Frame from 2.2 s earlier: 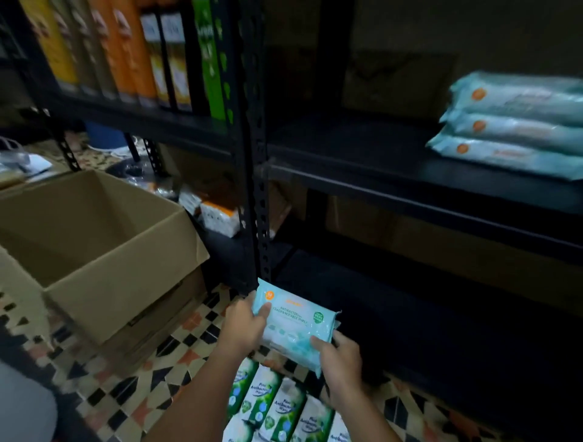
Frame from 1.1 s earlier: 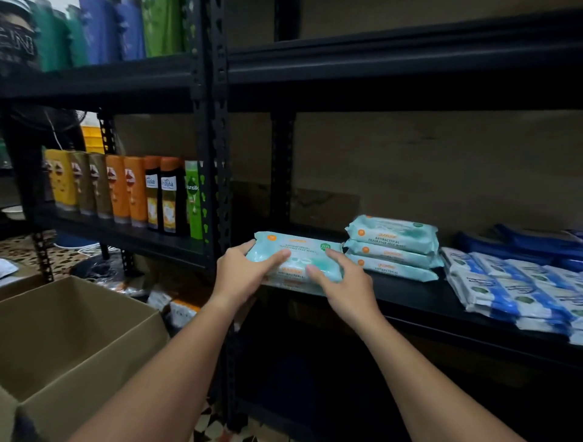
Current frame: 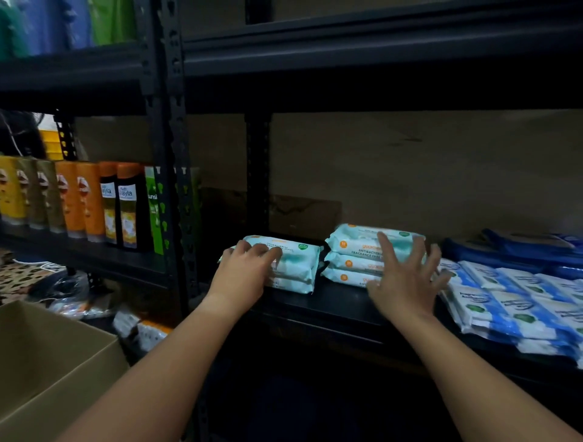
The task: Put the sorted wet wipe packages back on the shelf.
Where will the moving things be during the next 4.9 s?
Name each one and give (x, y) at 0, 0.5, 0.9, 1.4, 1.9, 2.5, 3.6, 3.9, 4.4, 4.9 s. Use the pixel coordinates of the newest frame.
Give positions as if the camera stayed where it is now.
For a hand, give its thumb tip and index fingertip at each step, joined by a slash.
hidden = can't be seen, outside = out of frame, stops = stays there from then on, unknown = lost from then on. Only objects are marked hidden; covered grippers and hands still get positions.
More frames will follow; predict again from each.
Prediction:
stack of two teal wipe packs: (278, 263) (284, 244) (288, 235) stops
stack of two teal wipe packs: (372, 270) (358, 257) (355, 247) (350, 246) stops
single teal wipe pack: (375, 242) (361, 237) (357, 226) (352, 224) (349, 223) (349, 222) (348, 223) (347, 223) (345, 222) (316, 219)
left hand: (253, 284)/(273, 259) (277, 249)/(290, 234) (288, 236)/(295, 224) (286, 239)/(289, 224) (299, 241)/(287, 221) (323, 236)/(303, 234) (313, 235)/(284, 229) (316, 234)/(280, 226) (321, 231)/(318, 214) (295, 226)/(291, 218)
right hand: (372, 282)/(383, 235) (365, 263)/(364, 228) (353, 249)/(362, 220) (351, 249)/(359, 224) (346, 247)/(354, 215) (350, 237)/(359, 213) (348, 258)/(374, 241) (345, 256)/(370, 238) (357, 228)/(375, 217) (348, 233)/(349, 221)

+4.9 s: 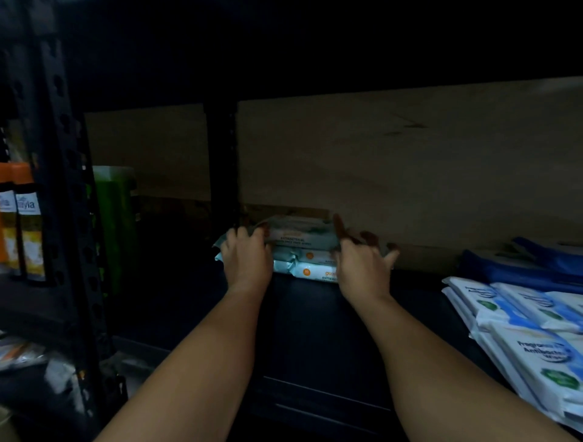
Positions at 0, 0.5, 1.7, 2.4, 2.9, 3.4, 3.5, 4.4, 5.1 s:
left hand: (267, 243)/(261, 232) (280, 246)/(279, 231) (265, 256)/(243, 238) (271, 259)/(239, 237) (275, 263)/(269, 242) outside outside outside outside
right hand: (337, 250)/(337, 234) (329, 255)/(325, 233) (335, 274)/(356, 263) (334, 271)/(355, 263) (339, 282)/(361, 247) outside outside outside outside

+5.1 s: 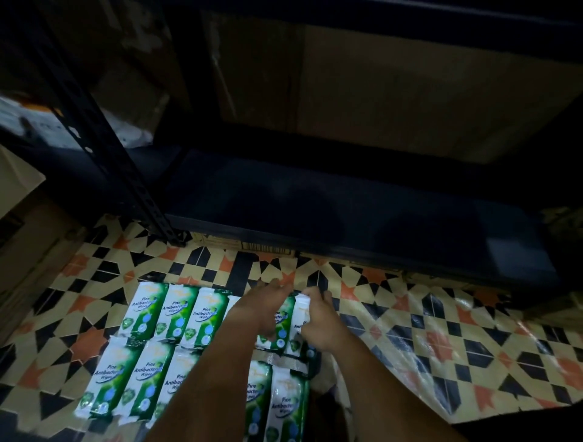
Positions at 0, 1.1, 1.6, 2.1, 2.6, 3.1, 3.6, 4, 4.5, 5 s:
green and white wipe packs: (275, 324) (319, 222) hidden outside outside outside outside outside outside outside
green and white wipe packs: (300, 326) (389, 233) hidden outside outside outside outside outside outside outside
left hand: (269, 337)/(293, 282) (332, 211)/(338, 127) unknown
right hand: (308, 329)/(304, 299) (385, 210)/(373, 144) unknown

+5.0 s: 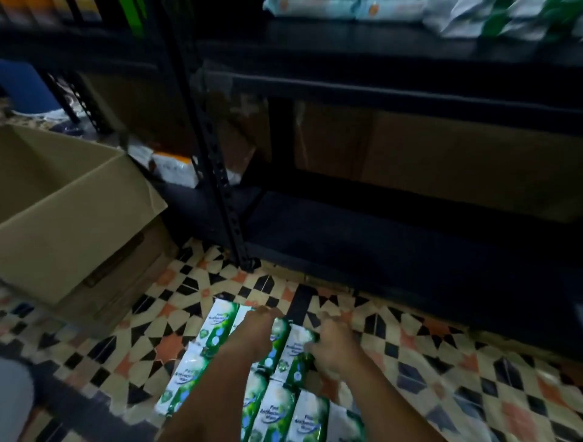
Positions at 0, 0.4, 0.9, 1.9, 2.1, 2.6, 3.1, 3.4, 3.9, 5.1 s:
green and white wipe packs: (271, 344) (272, 347) (272, 349) (295, 216) (305, 126) outside (309, 25) (300, 41) outside (343, 14)
green and white wipe packs: (295, 355) (292, 352) (292, 355) (344, 223) (375, 130) outside (378, 16) (383, 4) (381, 14) (391, 14)
left hand: (260, 337)/(281, 310) (264, 361)/(286, 309) (265, 363)/(288, 315) (315, 217)/(305, 164) (337, 119)/(315, 57) outside outside outside outside (350, 20)/outside
right hand: (299, 346)/(316, 318) (292, 371)/(303, 319) (296, 365)/(298, 330) (342, 204)/(333, 172) (375, 110)/(363, 62) outside outside (350, 18)/outside (380, 27)/(384, 12) (385, 24)/(390, 3)

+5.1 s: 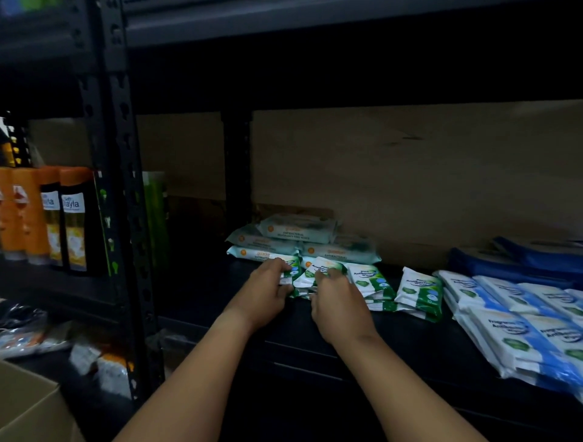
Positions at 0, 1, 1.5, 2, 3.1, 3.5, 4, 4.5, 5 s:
green and white wipe packs: outside outside outside outside outside outside outside (177, 286) (199, 264)
green and white wipe packs: outside outside outside outside outside outside outside (234, 288) (234, 255)
left hand: (290, 284)/(290, 267) (271, 313)/(289, 296) outside outside outside outside outside/(149, 380) (207, 283)/(194, 252) (209, 257)/(199, 249)
right hand: (314, 295)/(317, 278) (329, 317)/(326, 287) outside outside outside outside (203, 436)/(227, 390) (247, 272)/(248, 253) (241, 239)/(235, 244)

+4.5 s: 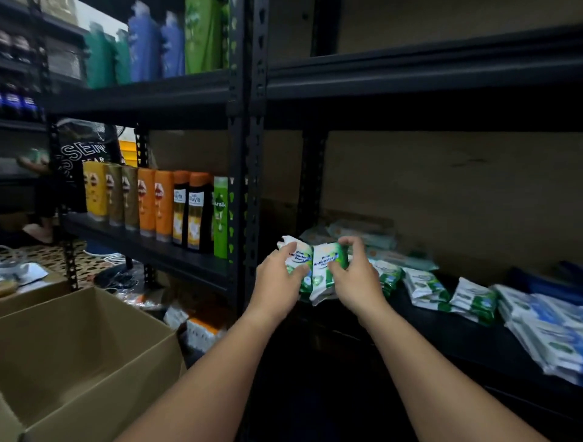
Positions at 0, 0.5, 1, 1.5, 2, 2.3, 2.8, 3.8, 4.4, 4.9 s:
green and white wipe packs: (296, 262) (288, 254) (289, 258) (289, 253) stops
green and white wipe packs: (327, 271) (314, 250) (311, 261) (313, 258) (315, 258) (315, 257) (314, 258) (325, 260) stops
left hand: (305, 265)/(293, 243) (292, 249)/(282, 242) (289, 250)/(291, 239) (289, 269)/(301, 250) (296, 265)/(302, 245) (294, 264)/(300, 242) (289, 265)/(302, 243) (322, 265)/(329, 251) (304, 295)/(311, 271) outside
right hand: (333, 261)/(335, 248) (318, 237)/(314, 240) (318, 249)/(319, 251) (320, 267)/(322, 263) (323, 276)/(315, 260) (323, 263)/(313, 242) (330, 270)/(320, 251) (336, 280)/(343, 261) (333, 312)/(333, 281) outside

